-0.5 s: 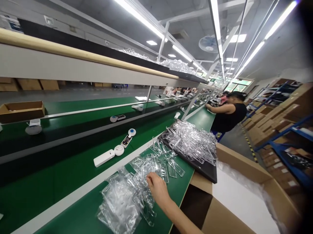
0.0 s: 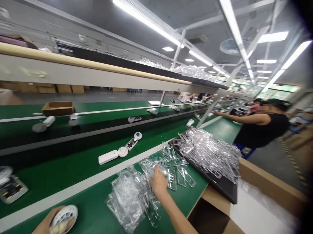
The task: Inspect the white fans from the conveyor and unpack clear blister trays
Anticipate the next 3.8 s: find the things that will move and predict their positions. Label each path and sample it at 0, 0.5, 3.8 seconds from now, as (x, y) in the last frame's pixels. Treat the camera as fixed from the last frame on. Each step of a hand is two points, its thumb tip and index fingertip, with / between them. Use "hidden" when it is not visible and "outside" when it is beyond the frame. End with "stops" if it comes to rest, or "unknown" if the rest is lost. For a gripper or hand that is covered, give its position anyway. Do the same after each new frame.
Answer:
white handheld fan with exposed circuit board: hidden outside (53, 186)
clear plastic tray: (154, 170) outside hidden
right hand: (154, 179)/(155, 168) outside/(74, 233) (135, 178)/(133, 173)

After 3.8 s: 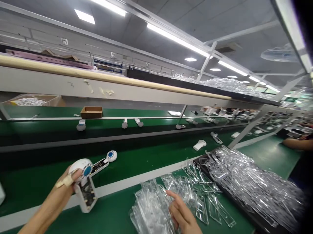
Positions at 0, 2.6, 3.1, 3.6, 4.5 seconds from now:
white handheld fan with exposed circuit board: (85, 185) (90, 164) stops
white handheld fan with exposed circuit board: hidden (60, 172) (31, 197) (9, 229) (177, 206)
clear plastic tray: hidden hidden hidden (87, 229) (169, 213)
left hand: (84, 169)/(87, 164) (67, 167)/(65, 161) (41, 192)/(50, 183) (4, 194)/(26, 184) (165, 189)/(158, 179)

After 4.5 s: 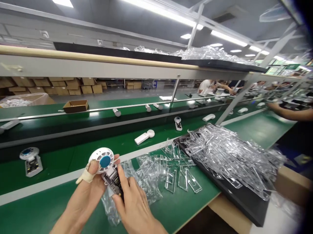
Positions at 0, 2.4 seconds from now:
white handheld fan with exposed circuit board: (109, 172) (162, 122)
left hand: (96, 159)/(107, 153) (127, 129)/(124, 126)
right hand: (117, 195)/(120, 165) (160, 152)/(160, 147)

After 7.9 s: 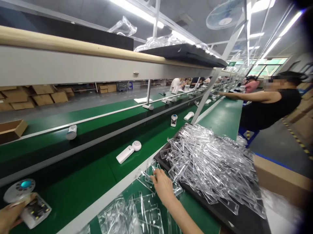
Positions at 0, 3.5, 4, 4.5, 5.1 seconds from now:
bunch of clear plastic bags: (112, 220) (112, 220) outside outside outside
clear plastic bag: hidden (117, 227) outside outside outside
right hand: (154, 176)/(153, 175) (125, 201)/(125, 190) (116, 205)/(118, 203) (114, 231)/outside outside

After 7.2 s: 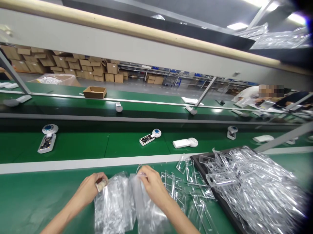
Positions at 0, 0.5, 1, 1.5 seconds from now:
bunch of clear plastic bags: (113, 204) (122, 210) (134, 211) (106, 211)
clear plastic bag: (146, 205) (166, 215) (141, 208) (107, 210)
left hand: (105, 181)/(106, 185) (127, 183)/(126, 188) (145, 210)/(144, 193) (100, 214)/(102, 219)
right hand: (143, 174)/(139, 179) (170, 190)/(164, 198) (145, 201)/(144, 203) (104, 197)/(105, 185)

